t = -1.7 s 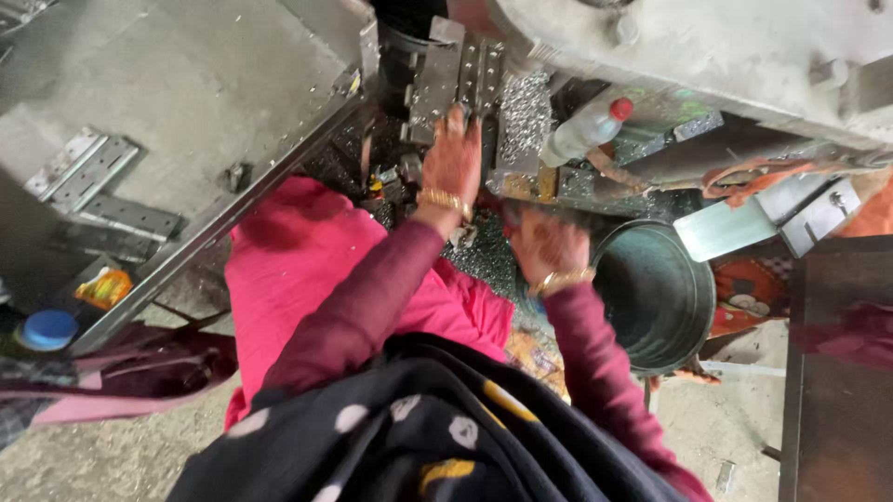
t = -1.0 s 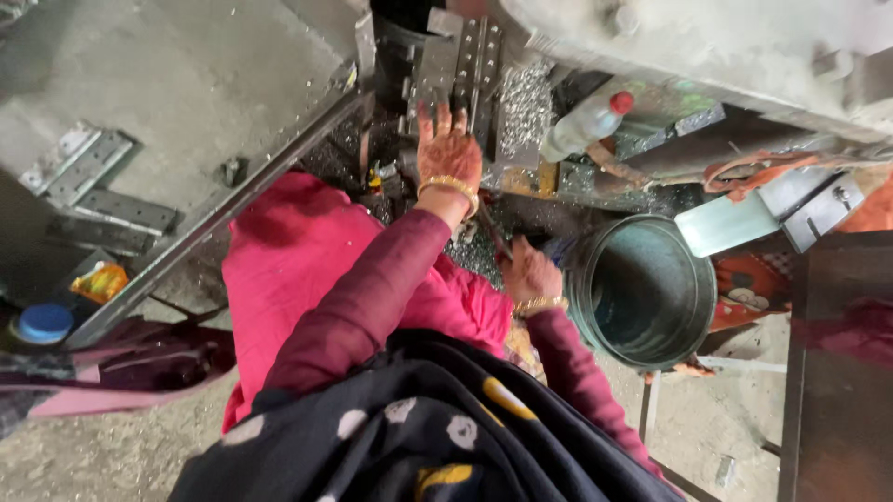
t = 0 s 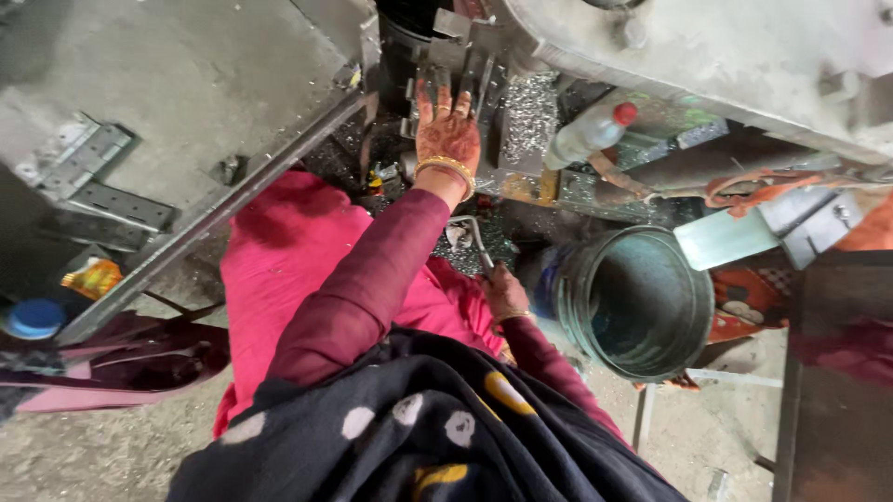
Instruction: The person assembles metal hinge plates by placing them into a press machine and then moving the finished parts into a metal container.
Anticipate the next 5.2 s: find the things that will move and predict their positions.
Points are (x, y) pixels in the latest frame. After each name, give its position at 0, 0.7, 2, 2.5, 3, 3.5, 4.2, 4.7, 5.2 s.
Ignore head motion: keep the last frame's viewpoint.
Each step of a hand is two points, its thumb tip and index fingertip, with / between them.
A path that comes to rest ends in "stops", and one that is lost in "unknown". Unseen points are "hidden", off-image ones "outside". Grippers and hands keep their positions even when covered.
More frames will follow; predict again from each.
bent metal lever handle: (476, 237) (488, 219) (484, 236) (483, 237) (479, 236) (475, 229) (475, 214) (483, 212) (486, 210)
steel hinge: (474, 81) (478, 136) (479, 120) (482, 127) (481, 91) (477, 57) (484, 71) stops
shiny steel hinge: hidden hidden hidden hidden hidden hidden (60, 173) (102, 182) hidden
steel hinge: hidden hidden hidden hidden hidden hidden hidden (244, 104) (379, 111)
left hand: (469, 125)/(470, 104) (468, 191)/(467, 157) (461, 146)/(461, 132) (465, 153)/(465, 145) (464, 131)/(462, 122) (455, 128)/(455, 134) (173, 198)/(121, 175) (208, 139)/(177, 110) (349, 129)/(343, 102)
right hand: (481, 277)/(494, 269) (495, 261)/(516, 241) (486, 266)/(503, 260) (494, 275)/(507, 266) (490, 277)/(504, 263) (484, 274)/(498, 257) (506, 243)/(521, 223) (510, 242)/(527, 220) (503, 240)/(523, 221)

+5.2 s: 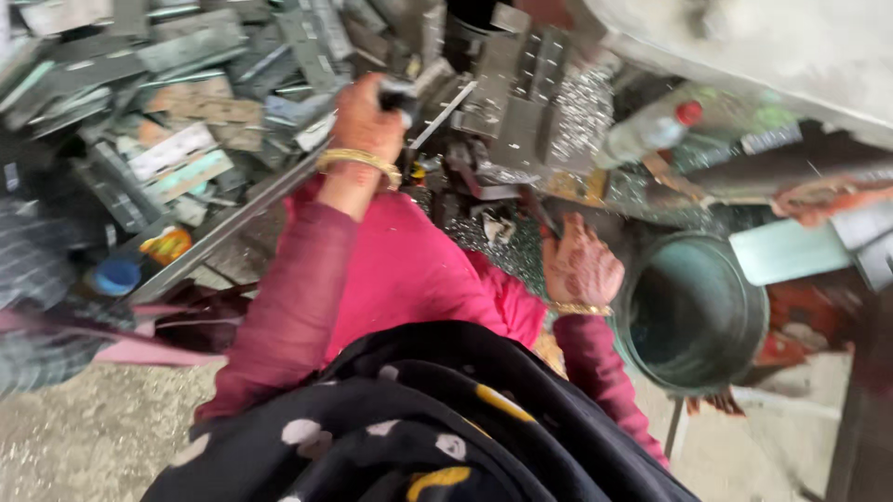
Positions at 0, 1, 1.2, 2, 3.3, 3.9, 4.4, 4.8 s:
bent metal lever handle: (532, 205) (538, 218) (531, 221) (525, 222) (533, 241) (517, 243) (528, 234) (531, 231)
steel hinge: (433, 98) (528, 123) (534, 96) (541, 61) (528, 115) (531, 123) (538, 87) (550, 61)
left hand: (400, 114)/(397, 86) (518, 150)/(512, 129) (518, 139)/(509, 130) (506, 123)/(503, 120) (526, 154)/(518, 147) (511, 154)/(508, 137) (515, 131)/(510, 123) (521, 119)/(522, 112)
right hand: (547, 238)/(570, 220) (542, 248)/(564, 227) (541, 264)/(560, 248) (531, 269)/(546, 264) (527, 263)/(545, 245) (522, 285)/(539, 276) (530, 281)/(547, 274) (537, 278)/(548, 270)

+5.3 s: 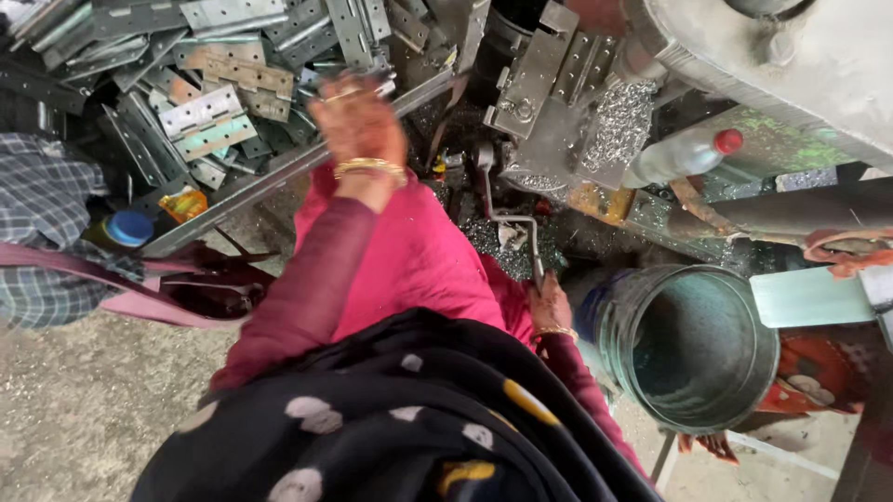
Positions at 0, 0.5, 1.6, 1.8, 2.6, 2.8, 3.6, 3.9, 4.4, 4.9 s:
bent metal lever handle: (532, 234) (537, 209) (550, 214) (556, 206) (546, 221) (539, 231) (540, 229) (530, 238) (545, 241) (538, 237)
steel hinge: hidden (345, 75) (547, 152) (555, 114) (563, 104) (564, 107) (572, 69) (576, 60) (580, 132) (556, 124)
left hand: (380, 96)/(371, 80) (348, 108)/(330, 73) (534, 139)/(529, 125) (537, 125)/(524, 111) (546, 140)/(542, 124) (543, 137)/(539, 129) (550, 107)/(551, 93) (547, 106)/(553, 92) (575, 140)/(577, 118) (543, 154)/(534, 145)
right hand: (529, 284)/(547, 271) (539, 260)/(561, 241) (569, 180)/(575, 152) (567, 222)/(592, 192) (543, 261)/(561, 260) (541, 273)/(556, 272) (537, 281)/(551, 277) (530, 277)/(546, 273) (543, 261)/(571, 244) (537, 278)/(558, 274)

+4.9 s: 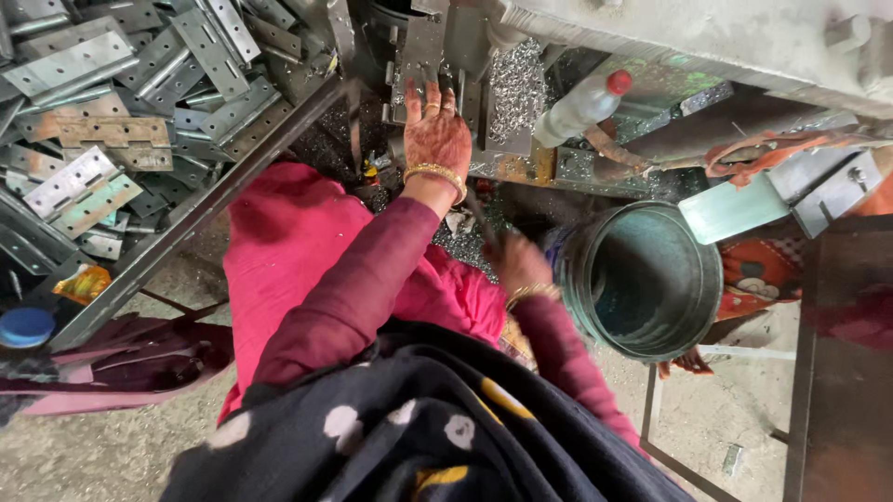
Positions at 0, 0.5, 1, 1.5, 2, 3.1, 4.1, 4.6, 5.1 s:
steel hinge: (465, 100) (461, 82) (474, 54) (463, 35) (463, 35) (463, 35) hidden hidden hidden
steel hinge: hidden hidden hidden hidden hidden (457, 99) (466, 41) (471, 27) (490, 113)
left hand: (459, 133)/(449, 126) (458, 117)/(454, 104) (455, 100)/(454, 101) (440, 92)/(439, 66) (121, 30)/(129, 3) (450, 122)/(447, 108) (460, 82)/(454, 65) (465, 79)/(465, 67) (494, 126)/(498, 107)
right hand: (485, 255)/(505, 246) (474, 258)/(492, 256) (480, 255)/(496, 256) (473, 264)/(489, 259) (477, 256)/(492, 251) (478, 252)/(493, 246) (469, 246)/(488, 245) (475, 253)/(494, 252) (481, 238)/(494, 232)

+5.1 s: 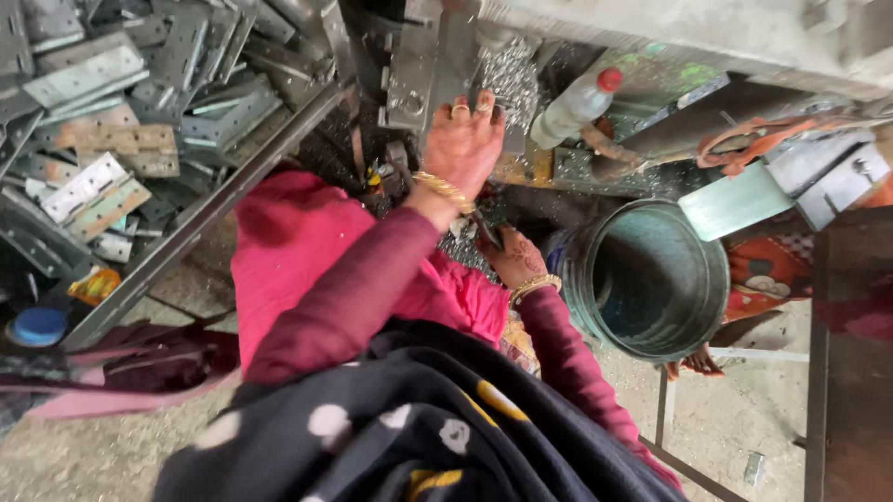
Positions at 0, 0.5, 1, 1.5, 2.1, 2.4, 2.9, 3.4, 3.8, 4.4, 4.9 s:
bent metal lever handle: (483, 226) (473, 220) (470, 226) (477, 216) (473, 213) (464, 219) (467, 220) (472, 219) (474, 214) (474, 214) (475, 221)
steel hinge: (481, 119) (459, 103) (462, 77) (466, 50) (453, 37) (453, 37) (453, 37) hidden hidden hidden hidden
steel hinge: hidden hidden hidden hidden hidden (232, 32) (446, 105) (461, 91) (459, 72) (459, 58) (472, 66)
left hand: (488, 134)/(491, 115) (446, 132)/(443, 115) (449, 124)/(440, 129) (461, 98)/(456, 84) (307, 77)/(294, 48) (264, 49)/(273, 44) (433, 130)/(439, 93) (450, 124)/(447, 110) (455, 104)/(451, 78) (450, 114)/(452, 90) (463, 93)/(468, 70)
right hand: (479, 242)/(491, 237) (480, 258)/(494, 254) (474, 262)/(487, 259) (478, 257)/(490, 254) (480, 259)/(493, 257) (472, 264)/(489, 266) (471, 256)/(488, 251) (474, 251)/(487, 251) (471, 244)/(490, 247) (475, 253)/(494, 256) (475, 251)/(489, 253)

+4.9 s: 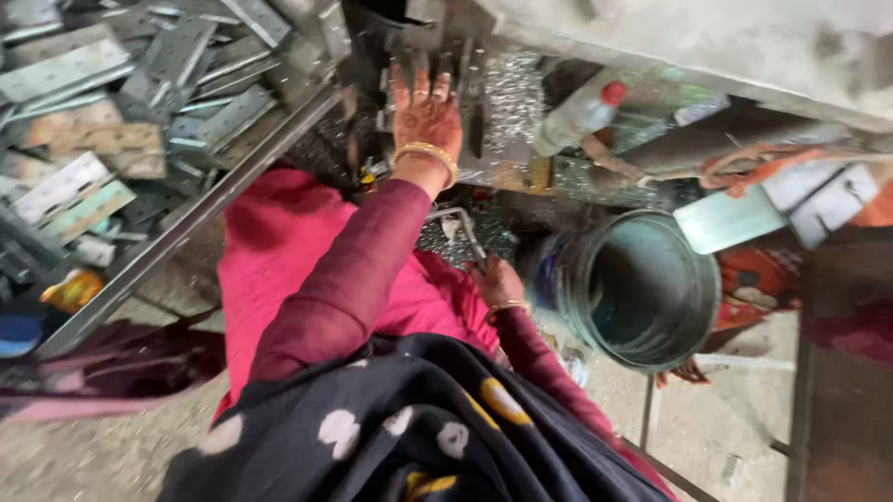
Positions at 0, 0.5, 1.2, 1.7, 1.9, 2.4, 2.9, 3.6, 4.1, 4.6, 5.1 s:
bent metal lever handle: (467, 230) (461, 223) (463, 224) (468, 221) (468, 219) (468, 231) (461, 227) (470, 236) (460, 224) (454, 205) (458, 217)
steel hinge: (463, 77) (445, 61) (448, 164) (445, 137) (456, 102) (455, 120) (443, 114) (464, 80) (458, 55) stops
shiny steel hinge: hidden hidden hidden hidden hidden hidden hidden hidden hidden (174, 39) (234, 62)
left hand: (454, 104)/(459, 80) (438, 105)/(439, 81) (443, 184)/(442, 165) (439, 159)/(437, 144) (446, 134)/(440, 120) (446, 131)/(443, 109) (436, 142)/(432, 135) (445, 125)/(446, 104) (426, 106)/(431, 78) (209, 69)/(205, 61) (208, 93)/(176, 61)
right hand: (468, 261)/(482, 262) (469, 255)/(486, 253) (462, 259)/(480, 258) (471, 257)/(489, 254) (468, 254)/(489, 253) (469, 253)/(488, 258) (468, 260)/(485, 258) (462, 270)/(483, 277) (469, 269)/(482, 269) (465, 253)/(483, 253) (473, 257)/(491, 233)

